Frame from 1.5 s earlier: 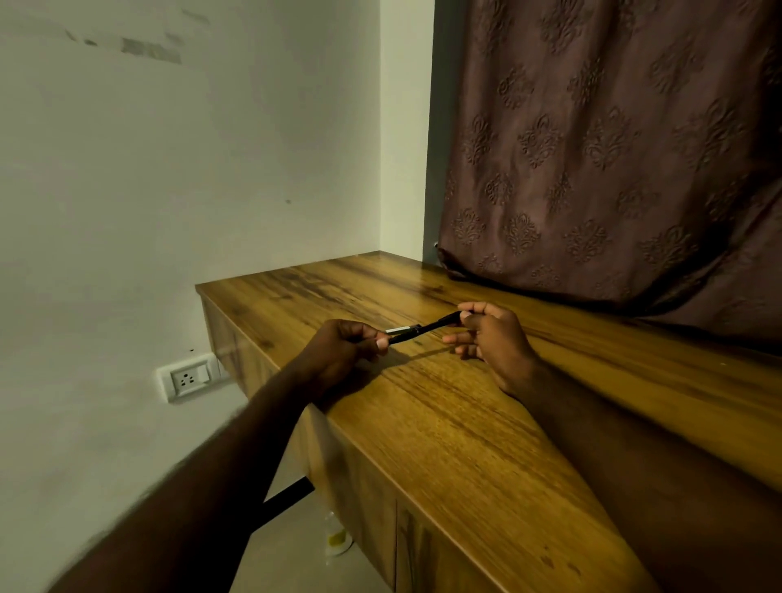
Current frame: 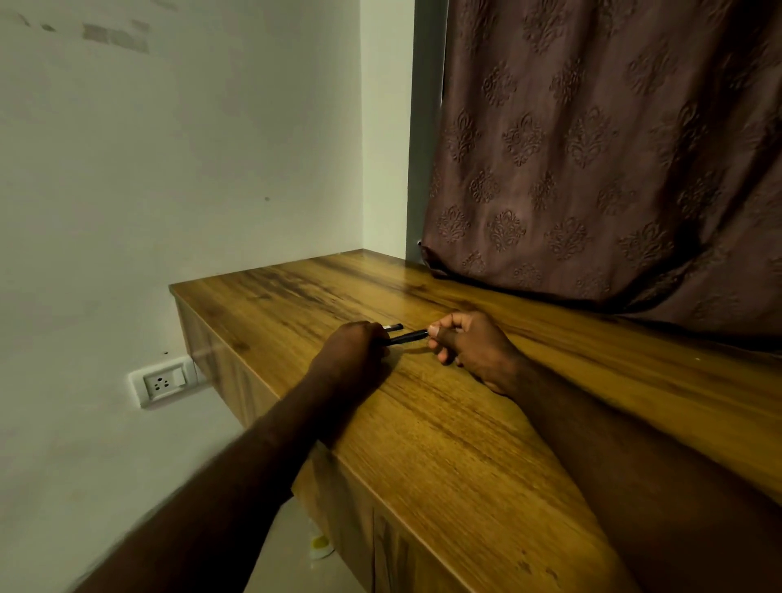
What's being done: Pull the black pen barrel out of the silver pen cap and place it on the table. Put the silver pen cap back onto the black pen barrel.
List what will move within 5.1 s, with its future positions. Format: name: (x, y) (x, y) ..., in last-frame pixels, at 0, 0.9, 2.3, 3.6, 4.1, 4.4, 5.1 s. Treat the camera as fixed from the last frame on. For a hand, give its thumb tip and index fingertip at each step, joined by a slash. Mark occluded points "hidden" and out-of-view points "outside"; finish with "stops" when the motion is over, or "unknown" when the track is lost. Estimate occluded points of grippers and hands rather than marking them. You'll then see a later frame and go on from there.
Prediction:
black mechanical pencil barrel: (397, 339) (390, 343) (391, 342) (395, 352) stops
silver-clear pencil lead case: (387, 329) (387, 329) (387, 329) (387, 329) (387, 329) (387, 329) (364, 309)
small black pencil end cap: (433, 331) hidden hidden (452, 341) (452, 341) hidden hidden
dark lead case cap: (397, 326) (397, 326) (397, 326) (397, 326) (397, 326) (397, 326) (375, 300)
tiny pencil eraser plug: hidden hidden (432, 338) (465, 353) (463, 351) hidden hidden
left hand: (397, 348)/(388, 346) (392, 347)/(388, 348) (394, 351)/(391, 340) (387, 354)/(389, 354) (380, 334)/(375, 339) (344, 316)/(346, 316) (362, 312)/(357, 315)
right hand: (431, 328)/(430, 335) (467, 328)/(453, 330) (434, 331)/(437, 338) (462, 353)/(462, 348) (481, 323)/(475, 326) (413, 342)/(410, 336) (418, 349)/(408, 345)

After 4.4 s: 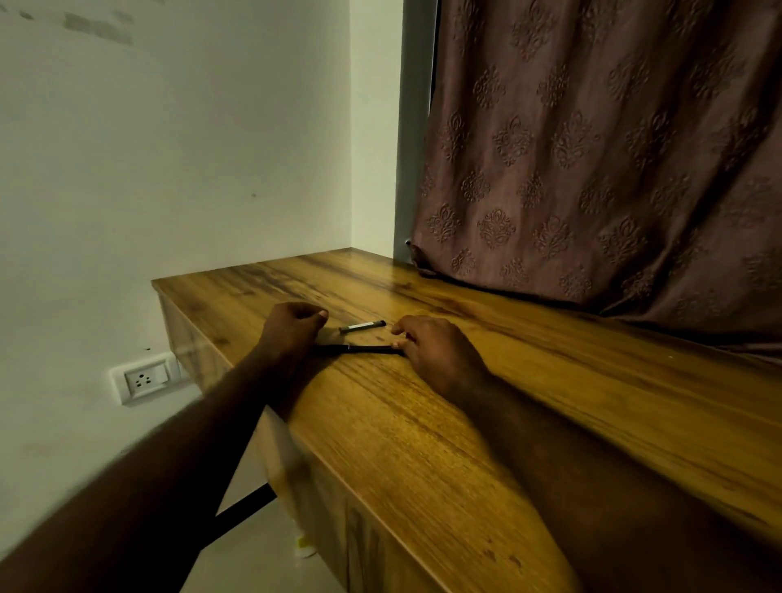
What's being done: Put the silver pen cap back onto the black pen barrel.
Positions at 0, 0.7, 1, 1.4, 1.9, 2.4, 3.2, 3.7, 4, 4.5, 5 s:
silver-clear pencil lead case: (362, 326) (345, 304) (346, 313) (374, 328) (366, 338) (353, 329) (327, 312) (363, 333) (380, 340) (391, 344) (402, 347)
dark lead case cap: (380, 323) (357, 296) (361, 303) (393, 323) (401, 331) hidden hidden hidden hidden hidden hidden
left hand: (325, 311)/(327, 312) (344, 308)/(339, 311) (345, 316)/(342, 311) (371, 333)/(368, 323) (380, 355)/(371, 332) (356, 345)/(356, 322) (338, 323)/(332, 313) (382, 350)/(380, 332) (391, 359)/(389, 341) (372, 372)/(380, 350) (374, 376)/(383, 351)
right hand: (393, 338)/(390, 332) (398, 345)/(388, 341) (399, 345)/(396, 328) (401, 312)/(399, 328) (403, 325)/(403, 334) (381, 366)/(373, 369) (370, 323)/(367, 329) (410, 326)/(402, 347) (402, 325)/(397, 355) (401, 340)/(397, 354) (406, 343)/(397, 352)

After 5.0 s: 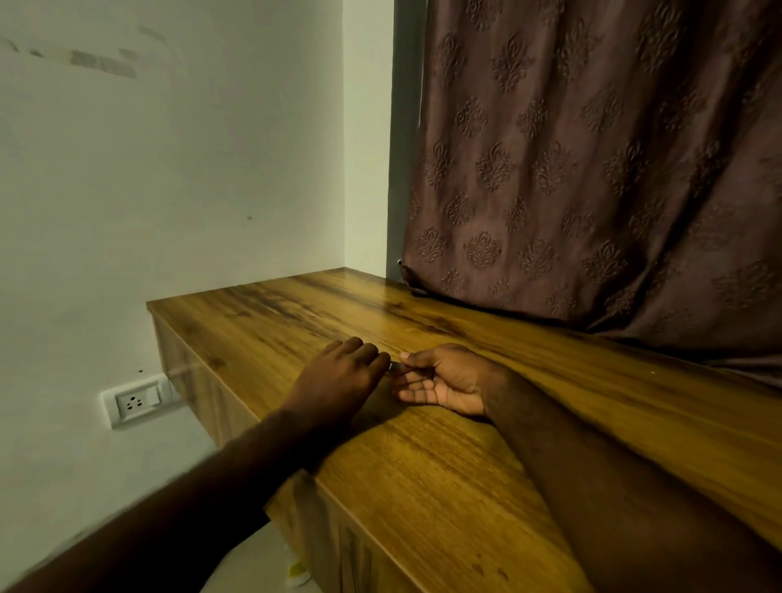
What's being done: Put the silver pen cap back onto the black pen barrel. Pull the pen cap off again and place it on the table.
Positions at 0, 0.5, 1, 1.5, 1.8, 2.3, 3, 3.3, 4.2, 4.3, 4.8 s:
silver-clear pencil lead case: (393, 367) (394, 368) (396, 366) (384, 363) (376, 357) (377, 359) (377, 360) (375, 357) (368, 353) (366, 353) (352, 342)
left hand: (367, 395)/(376, 371) (362, 397)/(384, 367) (375, 379)/(394, 363) (371, 368)/(385, 348) (366, 367)/(376, 345) (368, 368)/(376, 347) (372, 370)/(379, 345) (372, 373)/(378, 345) (372, 371)/(375, 341) (374, 369)/(372, 345) (353, 346)/(356, 336)
right hand: (398, 362)/(389, 371) (398, 362)/(393, 369) (402, 367)/(389, 368) (402, 350)/(392, 366) (399, 361)/(391, 362) (395, 363)/(393, 364) (396, 360)/(393, 366) (401, 348)/(399, 356) (414, 337)/(408, 340) (421, 333)/(414, 337) (428, 328)/(417, 347)

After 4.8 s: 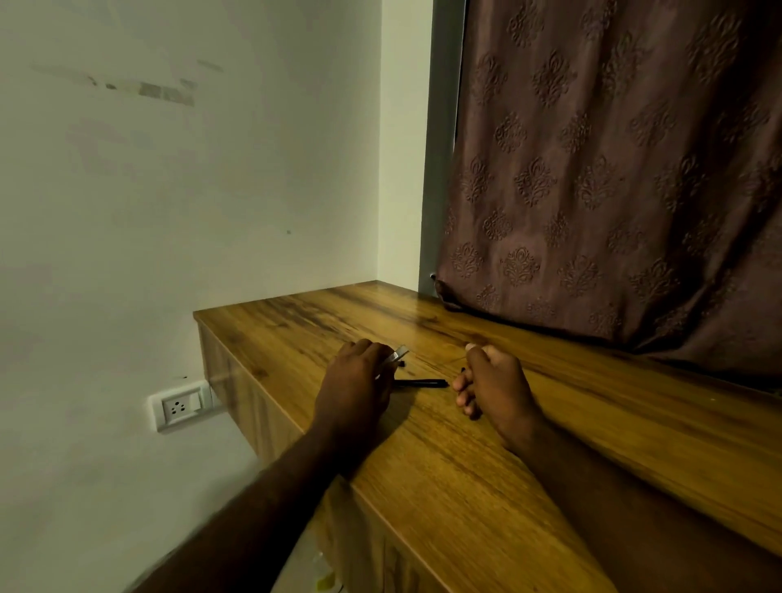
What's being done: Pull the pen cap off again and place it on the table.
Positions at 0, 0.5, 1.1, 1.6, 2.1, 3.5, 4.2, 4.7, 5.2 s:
silver-clear pencil lead case: (393, 357) (390, 356) (392, 361) (392, 363) (393, 363) (393, 368) (355, 353) (348, 351) (349, 350)
left hand: (395, 361)/(398, 352) (386, 369)/(390, 346) (389, 370)/(394, 354) (393, 369)/(393, 360) (393, 367)/(395, 358) (392, 372)/(394, 362) (353, 357)/(355, 350) (343, 357)/(348, 346) (344, 355)/(349, 341)
right hand: (470, 345)/(458, 364) (499, 344)/(490, 346) (516, 343)/(509, 348) (504, 345)/(501, 348) (496, 358)/(490, 363) (481, 379)/(491, 396) (440, 342)/(440, 356) (405, 359)/(402, 354) (387, 344)/(386, 344)

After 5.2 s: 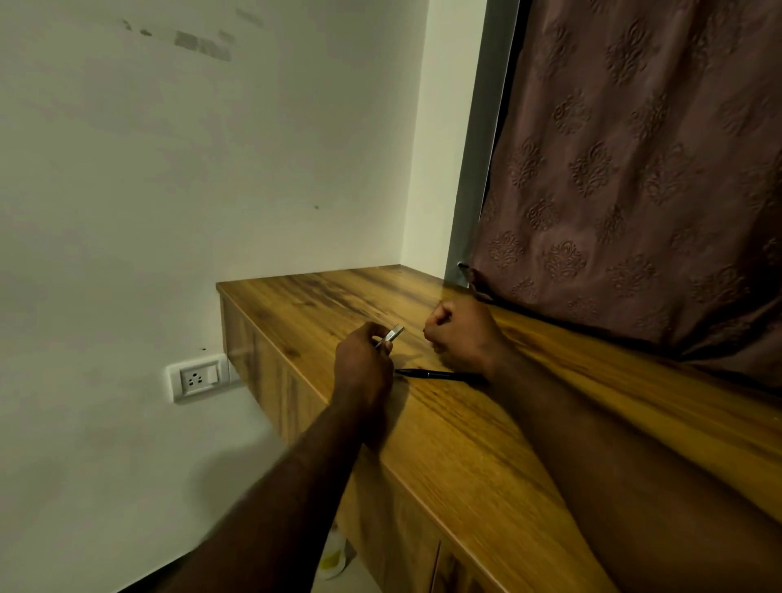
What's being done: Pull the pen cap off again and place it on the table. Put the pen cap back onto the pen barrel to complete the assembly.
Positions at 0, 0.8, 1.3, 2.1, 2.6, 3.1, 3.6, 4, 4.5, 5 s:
black mechanical pencil barrel: (439, 374) (439, 374) (439, 374) (439, 374) (439, 374) (439, 374) (439, 374) (456, 377) (451, 379) (434, 330)
silver-clear pencil lead case: (389, 336) (424, 342) (431, 350) (407, 343) (414, 341) (418, 348) (418, 348) (418, 348) (418, 348) hidden
dark lead case cap: (439, 348) (442, 337) (441, 349) (422, 337) (427, 337) (434, 347) (434, 347) (434, 347) (434, 347) hidden
left hand: (384, 341)/(389, 327) (421, 349)/(428, 329) (424, 352)/(433, 333) (393, 351)/(390, 344) (402, 349)/(402, 344) (402, 337)/(397, 332) (474, 380)/(457, 355) (466, 375)/(457, 362) (462, 382)/(456, 378) (452, 340)/(447, 325)
right hand: (429, 333)/(428, 332) (446, 335)/(439, 331) (450, 350)/(459, 330) (458, 341)/(459, 343) (450, 369)/(447, 371) (515, 330)/(506, 340) (536, 374)/(542, 389) (518, 379)/(534, 388) (530, 378)/(539, 389) (484, 352)/(482, 363)

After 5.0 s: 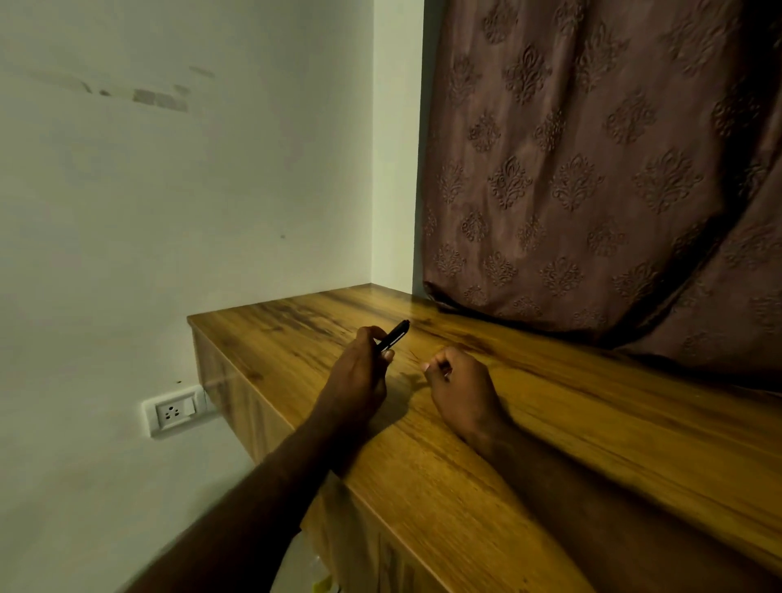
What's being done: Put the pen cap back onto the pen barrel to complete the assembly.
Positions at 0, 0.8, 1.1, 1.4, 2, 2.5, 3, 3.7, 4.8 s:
black mechanical pencil barrel: (384, 344) (373, 348) (370, 349) (383, 345) (394, 347) (392, 347) (393, 348) (395, 347) (401, 357)
thin pencil lead: hidden hidden (406, 352) (439, 310) (436, 303) (433, 306) (430, 313) hidden hidden
left hand: (394, 351)/(390, 338) (398, 351)/(401, 358) (394, 342)/(401, 347) (386, 336)/(400, 345) (403, 346)/(409, 341) (401, 343)/(406, 338) (402, 345)/(405, 334) (399, 349)/(406, 331) (403, 360)/(408, 346)
right hand: (426, 359)/(425, 369) (403, 361)/(405, 371) (407, 366)/(407, 375) (429, 325)/(424, 331) (425, 319)/(417, 321) (421, 321)/(415, 324) (419, 325)/(415, 324) (422, 327)/(411, 324) (462, 382)/(458, 383)

